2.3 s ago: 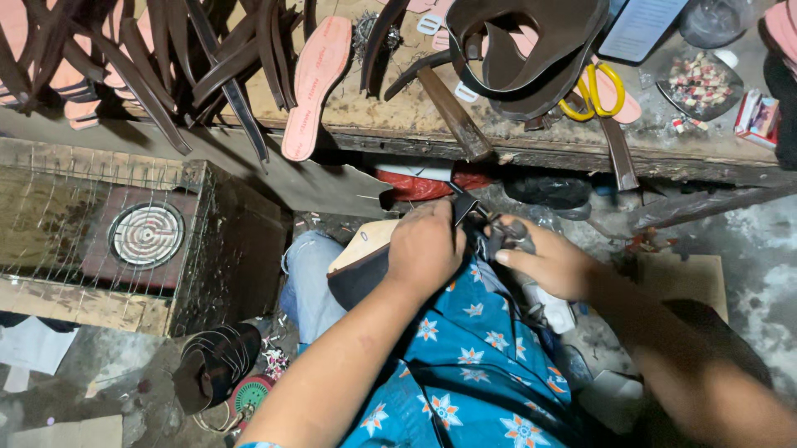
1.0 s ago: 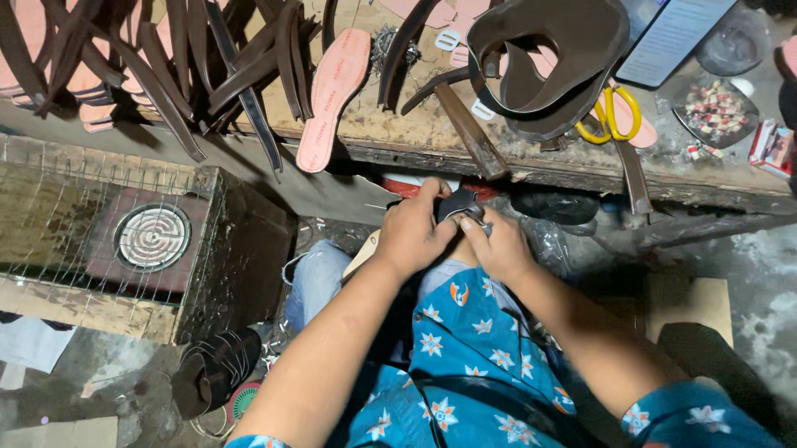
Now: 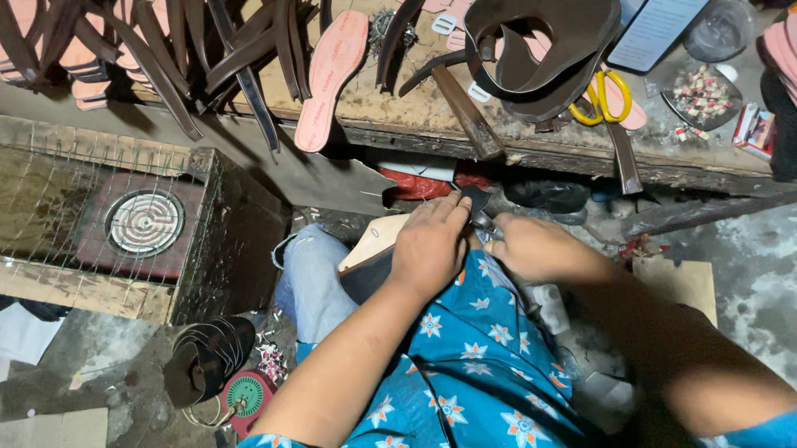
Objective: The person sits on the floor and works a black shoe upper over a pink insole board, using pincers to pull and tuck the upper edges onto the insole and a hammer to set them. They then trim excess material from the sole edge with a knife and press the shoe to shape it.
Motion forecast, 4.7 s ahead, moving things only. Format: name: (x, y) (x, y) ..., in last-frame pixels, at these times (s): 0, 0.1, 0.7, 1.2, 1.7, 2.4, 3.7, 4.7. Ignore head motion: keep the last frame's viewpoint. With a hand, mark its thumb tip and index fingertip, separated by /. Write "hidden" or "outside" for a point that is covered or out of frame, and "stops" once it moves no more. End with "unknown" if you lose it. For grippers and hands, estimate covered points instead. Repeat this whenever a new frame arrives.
black shoe on a last with pink insole: (389, 251) (391, 251) (416, 214) (412, 226) (418, 237) (412, 234) (397, 240) (398, 238)
metal pincers: (489, 229) (492, 232) (471, 208) (477, 219) (481, 232) (467, 241) (487, 231) (474, 235)
left hand: (460, 236)/(465, 201) (463, 239)/(468, 203) (447, 212)/(446, 181) (455, 217)/(453, 189) (456, 235)/(461, 198) (449, 220)/(454, 195) (454, 225)/(448, 200) (456, 219)/(455, 203)
right hand: (493, 249)/(506, 235) (489, 251)/(507, 240) (456, 215)/(466, 206) (482, 234)/(483, 213) (471, 241)/(482, 232) (478, 270)/(485, 226) (483, 256)/(476, 225) (481, 249)/(489, 231)

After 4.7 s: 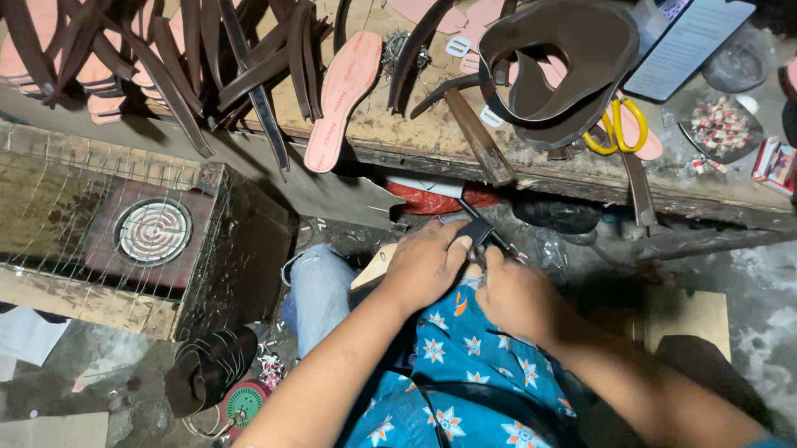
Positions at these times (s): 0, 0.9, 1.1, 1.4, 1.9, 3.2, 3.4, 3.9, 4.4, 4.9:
black shoe on a last with pink insole: (405, 261) (405, 263) (411, 258) (408, 262) (410, 260) (408, 263) (405, 264) (405, 266) (398, 276) (403, 276)
metal pincers: (482, 259) (496, 255) (491, 250) (488, 251) (486, 248) (489, 254) (488, 246) (487, 255) (499, 257) (506, 263)
left hand: (464, 244)/(463, 227) (467, 250)/(457, 237) (463, 240)/(453, 233) (468, 241)/(464, 234) (470, 240)/(460, 233) (474, 245)/(472, 231) (473, 234)/(462, 235) (478, 244)/(468, 239) (485, 257)/(471, 246) (488, 258)/(472, 250)
right hand: (489, 273)/(497, 255) (483, 264)/(493, 257) (484, 255)/(490, 245) (499, 266)/(503, 253) (502, 252)/(508, 247) (514, 256)/(515, 251) (501, 257)/(504, 249) (499, 262)/(511, 252) (500, 269)/(514, 262) (498, 290)/(504, 277)

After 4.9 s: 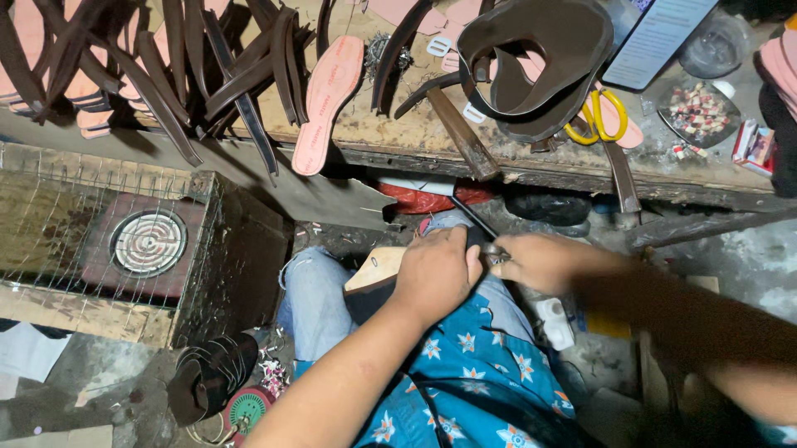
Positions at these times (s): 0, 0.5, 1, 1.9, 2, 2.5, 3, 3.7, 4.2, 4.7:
metal pincers: (497, 256) (465, 250) (473, 272) (468, 270) (465, 264) (469, 272) (478, 266) (468, 264) (474, 259) (471, 288)
left hand: (476, 252)/(461, 245) (451, 240)/(448, 217) (457, 267)/(455, 235) (456, 261)/(452, 234) (452, 257)/(448, 234) (454, 266)/(456, 241) (455, 269)/(451, 243) (447, 261)/(444, 236) (450, 264)/(447, 237) (443, 247)/(446, 226)
right hand: (490, 284)/(495, 270) (478, 261)/(487, 245) (482, 285)/(493, 270) (479, 271)/(485, 259) (473, 271)/(483, 256) (475, 273)/(480, 266) (469, 306)/(482, 302) (468, 289)/(470, 277) (479, 286)/(479, 274) (437, 288)/(455, 299)

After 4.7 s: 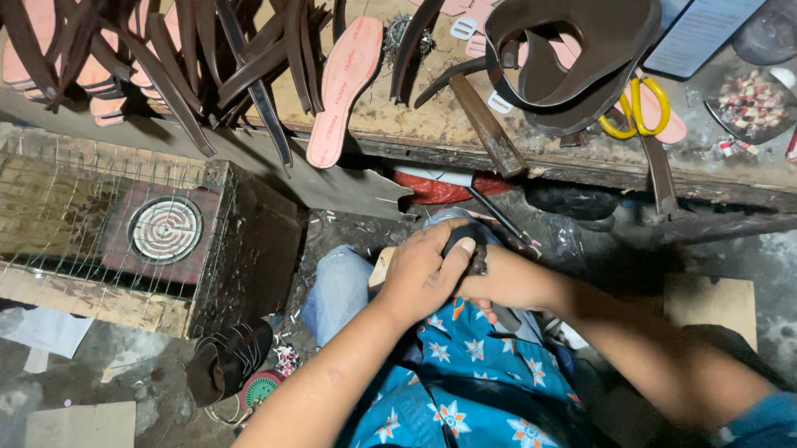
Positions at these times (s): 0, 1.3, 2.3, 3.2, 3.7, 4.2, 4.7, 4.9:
black shoe on a last with pink insole: (417, 259) (434, 250) (435, 246) (435, 296) (433, 300) (432, 303) stops
metal pincers: (492, 292) (512, 354) stops
wooden-handled cobbler's hammer: (481, 117) (500, 153) (558, 275) (584, 315) (498, 286) (496, 291) (486, 310) (620, 260)
left hand: (463, 246)/(467, 224) (469, 253)/(465, 236) (482, 239)/(469, 227) (427, 189)/(475, 240) (425, 192)/(475, 238) (408, 190)/(469, 237) stops
right hand: (454, 287)/(473, 298) (503, 202)/(489, 184) (536, 315)/(543, 296) (516, 310)/(530, 286) (514, 324)/(530, 307) (519, 330)/(533, 326) (502, 331)/(518, 324) (549, 297)/(541, 298)

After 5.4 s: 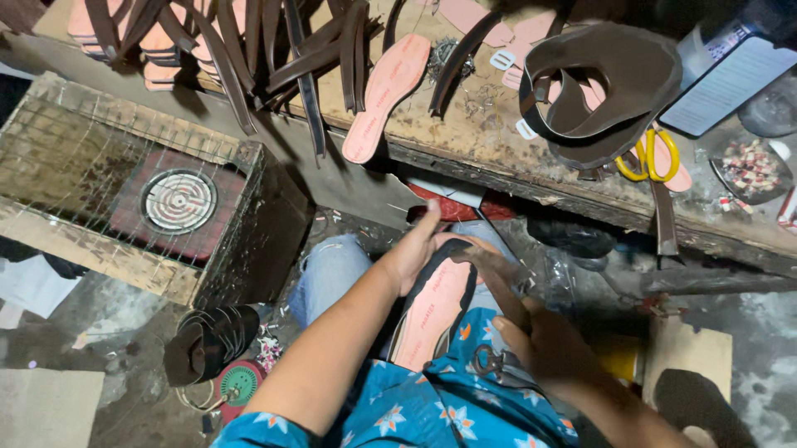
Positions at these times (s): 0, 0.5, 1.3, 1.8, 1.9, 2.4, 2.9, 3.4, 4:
black shoe on a last with pink insole: (436, 302) (444, 255) (422, 257) (417, 262) (418, 263) (418, 258) (393, 240) (406, 283) (417, 274)
wooden-handled cobbler's hammer: (503, 289) (532, 318) (564, 296) (546, 282) (549, 281) (538, 262) (519, 159) (522, 167) (522, 167)
left hand: (442, 204)/(484, 252) (465, 284)/(473, 247) (469, 280)/(469, 241) (474, 277)/(483, 240) (475, 278)/(483, 239) (471, 271)/(464, 222) (389, 239)/(384, 197) (373, 266)/(384, 218) (396, 272)/(424, 246)
right hand: (510, 338)/(522, 324) (535, 361)/(539, 340) (568, 327)/(584, 273) (561, 321)/(570, 277) (551, 319)/(566, 276) (555, 302)/(558, 259) (524, 194)/(524, 162) (468, 281)/(447, 272) (481, 275)/(480, 242)

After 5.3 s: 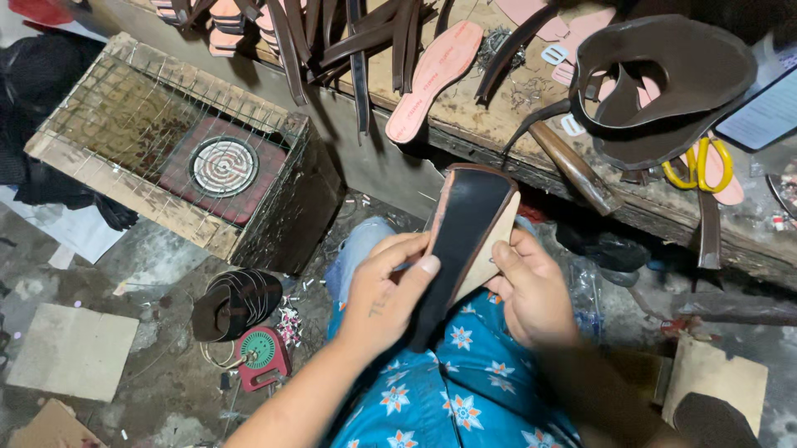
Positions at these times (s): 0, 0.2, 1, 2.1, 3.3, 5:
black shoe on a last with pink insole: (463, 249) (435, 281) (405, 281) (415, 267) (146, 290) (205, 183)
left hand: (431, 264)/(431, 239) (421, 244)/(410, 194) (397, 238)/(388, 194) (434, 273)/(401, 185) (202, 280)/(176, 287) (203, 198)/(186, 201)
right hand: (493, 248)/(478, 228) (465, 243)/(435, 237) (437, 247)/(430, 211) (466, 278)/(465, 230) (515, 308)/(518, 290) (543, 306)/(549, 287)

